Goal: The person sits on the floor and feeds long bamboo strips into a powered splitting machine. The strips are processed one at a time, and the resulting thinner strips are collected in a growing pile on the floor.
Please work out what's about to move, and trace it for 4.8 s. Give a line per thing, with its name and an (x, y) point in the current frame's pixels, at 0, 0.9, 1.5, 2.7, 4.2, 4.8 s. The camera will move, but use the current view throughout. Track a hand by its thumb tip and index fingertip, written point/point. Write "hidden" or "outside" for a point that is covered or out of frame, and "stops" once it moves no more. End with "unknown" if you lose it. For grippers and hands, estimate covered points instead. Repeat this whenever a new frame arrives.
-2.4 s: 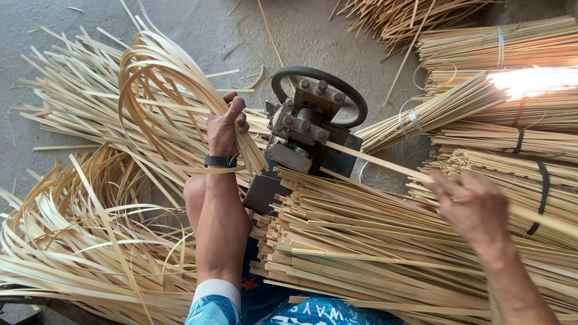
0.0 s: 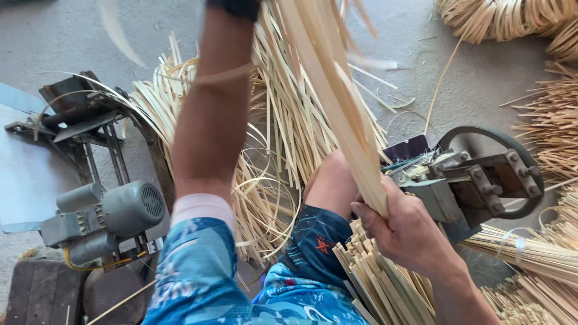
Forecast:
bunch of thin curled bamboo strips: (332, 95) (191, 146) (190, 138) hidden hidden hidden
left hand: outside (210, 153)/(176, 137) (214, 159)/(176, 144) (356, 102)/(339, 106) (405, 142)/(402, 143) (407, 146)/(404, 146)
right hand: (356, 203)/(363, 197) (249, 222)/(254, 201) (460, 277)/(471, 264) outside outside outside

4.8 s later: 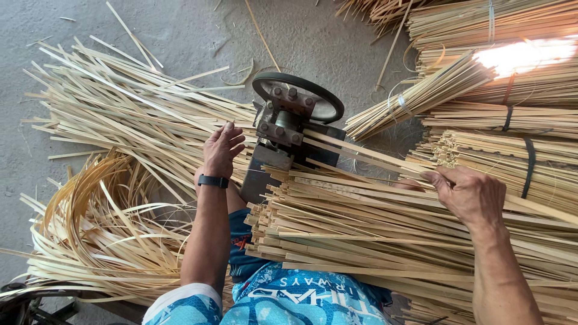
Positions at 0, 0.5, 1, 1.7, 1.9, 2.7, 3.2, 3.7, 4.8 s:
bunch of thin curled bamboo strips: hidden hidden hidden hidden hidden (210, 93) (48, 178) (3, 199) (172, 86)
long flat bamboo strip: (415, 169) (379, 159) (237, 109) hidden hidden hidden hidden hidden hidden
long flat bamboo strip: hidden hidden hidden (423, 171) (411, 169) (317, 144) hidden hidden hidden
long flat bamboo strip: hidden hidden hidden hidden hidden hidden hidden (406, 170) (141, 80)
left hand: (229, 126)/(233, 125) (232, 113)/(231, 110) (227, 101)/(233, 97) (186, 102)/(194, 95) (208, 104)/(214, 107) (214, 115)/(223, 122) (78, 166)/(93, 158) (13, 188)/(21, 183) (197, 94)/(207, 97)
right hand: (424, 178)/(435, 176) (403, 164)/(406, 167) (391, 164)/(398, 170) (413, 171)/(417, 169) (381, 167)/(383, 163) (381, 173)/(392, 174) (398, 191)/(397, 187) (378, 174)/(384, 161) (399, 203)/(399, 198)

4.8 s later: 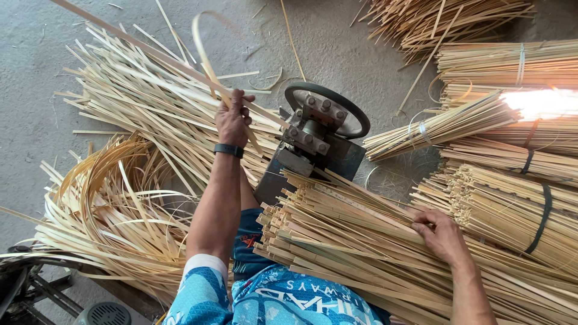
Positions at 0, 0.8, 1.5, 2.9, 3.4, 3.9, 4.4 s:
bunch of thin curled bamboo strips: (212, 79) (195, 92) (230, 88) (201, 97) (220, 94) (229, 86) (217, 83)
long flat bamboo strip: hidden (454, 202) (396, 180) hidden hidden hidden hidden
long flat bamboo strip: hidden hidden hidden (441, 202) (411, 189) (341, 160) (171, 61)
left hand: (234, 90)/(242, 95) (214, 100)/(229, 103) (258, 105)/(267, 108) (211, 102)/(228, 104) (251, 109)/(254, 109) (258, 105)/(269, 107) (239, 93)/(251, 95)
right hand: (411, 228)/(412, 222) (449, 209)/(455, 206) (413, 192)/(425, 203) (438, 208)/(440, 206) (405, 196)/(415, 190) (412, 199)/(419, 202) (419, 217)/(419, 212)

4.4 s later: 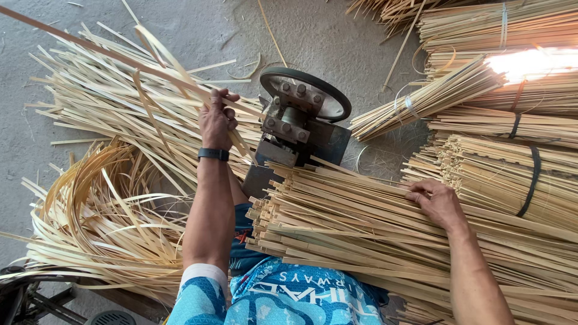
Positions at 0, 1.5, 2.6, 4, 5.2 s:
bunch of thin curled bamboo strips: (188, 83) (194, 84) (178, 94) (200, 87) (163, 96)
long flat bamboo strip: hidden hidden (420, 172) (147, 68) hidden
left hand: (212, 91)/(225, 92) (221, 96)/(234, 97) (197, 101)/(210, 105) (223, 97)/(232, 98) (175, 107)/(200, 115)
right hand: (408, 196)/(409, 190) (400, 172)/(411, 174) (413, 178)/(423, 176) (418, 205)/(414, 199) (499, 192)/(499, 196)

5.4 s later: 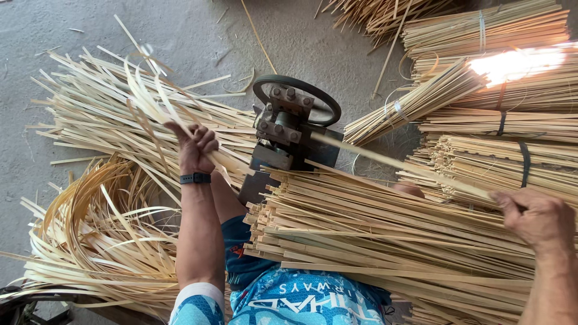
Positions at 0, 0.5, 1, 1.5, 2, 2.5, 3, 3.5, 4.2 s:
bunch of thin curled bamboo strips: (167, 117) (184, 111) (203, 101) (185, 104) (158, 113) (173, 106) (188, 99) (193, 94) (162, 113)
long flat bamboo strip: (443, 181) (412, 172) (254, 121) (167, 95) hidden hidden hidden hidden hidden
long flat bamboo strip: hidden hidden hidden hidden (447, 185) (445, 178) (373, 166) (246, 119) (125, 97)
left hand: (163, 126)/(192, 129) (219, 111)/(221, 108) (228, 105)/(240, 105) (213, 107)/(224, 108) (174, 115)/(198, 115) (198, 113)/(214, 116) (225, 108)/(232, 110) (220, 105)/(233, 105) (180, 110)/(199, 109)
right hand: (493, 194)/(500, 200) (446, 187)/(452, 185) (420, 193)/(431, 189) (413, 198)/(411, 193) (446, 184)/(447, 185) (504, 191)/(516, 195) (447, 191)/(456, 195) (435, 197)/(441, 196) (435, 210)/(431, 209)

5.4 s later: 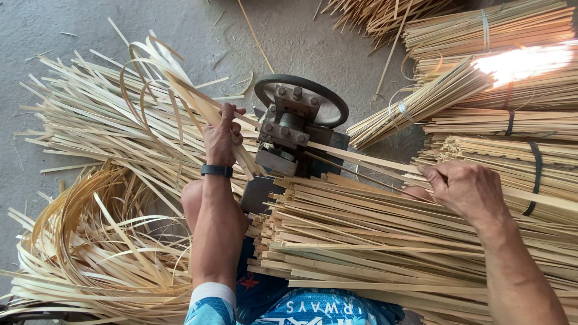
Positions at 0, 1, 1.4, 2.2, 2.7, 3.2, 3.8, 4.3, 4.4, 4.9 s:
bunch of thin curled bamboo strips: (190, 95) (166, 95) (148, 99) (166, 102) (181, 94) (183, 92) (169, 97) (169, 96) (177, 94) (185, 93)
long flat bamboo strip: (402, 167) (108, 85) hidden hidden hidden hidden hidden hidden hidden hidden
long flat bamboo strip: hidden (429, 185) (444, 170) (430, 178) (378, 160) (201, 100) hidden hidden hidden hidden
long flat bamboo strip: hidden hidden hidden hidden hidden hidden (450, 156) (433, 175) (418, 172) (254, 121)
left hand: (227, 105)/(234, 109) (191, 103)/(208, 103) (167, 105)/(190, 107) (199, 103)/(205, 109) (219, 105)/(227, 107) (216, 102)/(226, 104) (188, 103)/(209, 105) (201, 103)/(210, 105) (214, 104)/(218, 106) (215, 101)/(225, 103)
right hand: (416, 179)/(428, 179) (436, 189)/(433, 183) (455, 173)/(453, 174) (428, 178)/(432, 178) (417, 175)/(437, 180) (414, 190)/(416, 188) (513, 184)/(510, 176) (421, 180)/(427, 172) (412, 184)/(420, 172) (435, 185)/(449, 185)

